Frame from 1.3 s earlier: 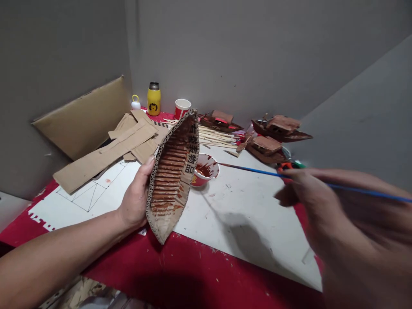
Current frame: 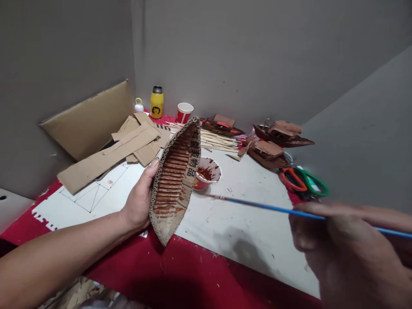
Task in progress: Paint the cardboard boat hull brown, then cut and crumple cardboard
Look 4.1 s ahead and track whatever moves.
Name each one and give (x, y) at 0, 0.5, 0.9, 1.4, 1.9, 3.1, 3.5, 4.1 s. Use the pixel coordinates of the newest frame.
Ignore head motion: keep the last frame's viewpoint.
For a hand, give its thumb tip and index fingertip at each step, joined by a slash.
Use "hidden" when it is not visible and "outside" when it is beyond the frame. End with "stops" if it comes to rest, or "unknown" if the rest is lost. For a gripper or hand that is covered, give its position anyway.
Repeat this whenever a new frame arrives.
blue paintbrush: hidden (240, 231) (252, 238) (261, 250) (257, 256) hidden (299, 225) (223, 171)
left hand: (159, 156)/(175, 164) (162, 160)/(175, 163) (163, 158)/(188, 164) (161, 160)/(180, 166) (161, 164)/(180, 168) (158, 168)/(171, 173) (158, 164)/(172, 170) (156, 162)/(170, 163)

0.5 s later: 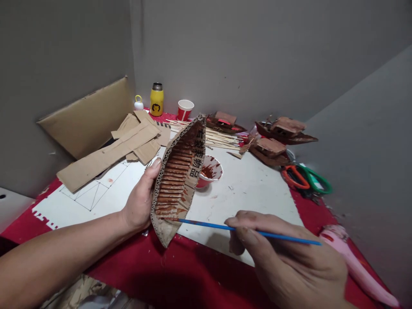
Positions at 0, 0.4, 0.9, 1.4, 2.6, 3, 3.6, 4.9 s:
blue paintbrush: (243, 230) (255, 237) (265, 250) (261, 256) hidden (305, 224) (225, 169) (306, 191)
left hand: (162, 158)/(176, 161) (164, 156)/(189, 162) (162, 158)/(181, 164) (161, 162)/(181, 166) (158, 166)/(171, 171) (158, 162)/(173, 168) (156, 160)/(171, 161) (158, 156)/(174, 159)
right hand: (233, 225)/(227, 229) (241, 233)/(237, 234) (246, 244)/(236, 243) (248, 251)/(231, 244) unknown

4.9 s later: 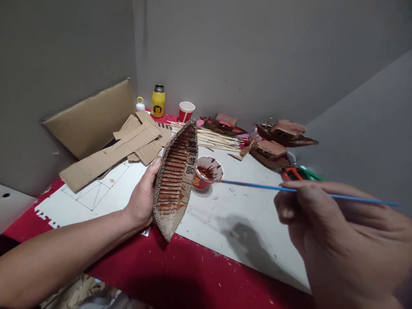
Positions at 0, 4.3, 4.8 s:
left hand: (160, 156)/(176, 160) (162, 159)/(175, 169) (163, 159)/(175, 169)

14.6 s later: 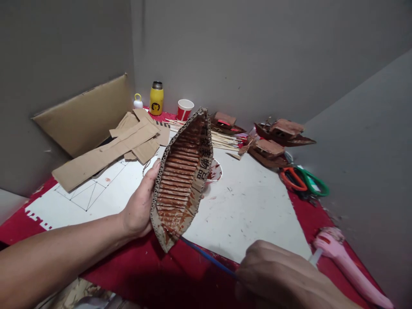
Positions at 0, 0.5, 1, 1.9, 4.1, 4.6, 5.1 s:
cardboard boat hull: (182, 179) (169, 167) (158, 156) (161, 161) (169, 168) (170, 168) (173, 182)
blue paintbrush: hidden hidden (381, 255) (243, 164) hidden hidden hidden

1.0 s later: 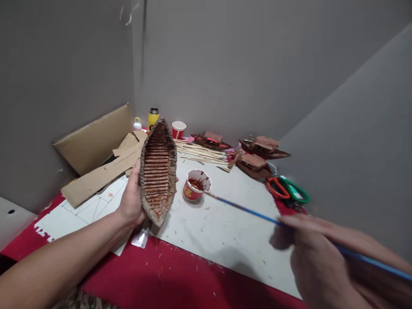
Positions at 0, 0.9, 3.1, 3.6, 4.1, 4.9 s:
cardboard boat hull: (158, 173) (160, 176) (167, 182) (168, 182) (170, 193) (178, 209)
blue paintbrush: (303, 233) (225, 177) hidden hidden hidden (219, 232)
left hand: (145, 160)/(164, 162) (147, 162)/(166, 162) (149, 164)/(168, 160) (152, 165)/(168, 160) (157, 171)/(179, 179) (170, 185)/(195, 198)
right hand: (277, 216)/(270, 218) (226, 174)/(220, 182) unknown

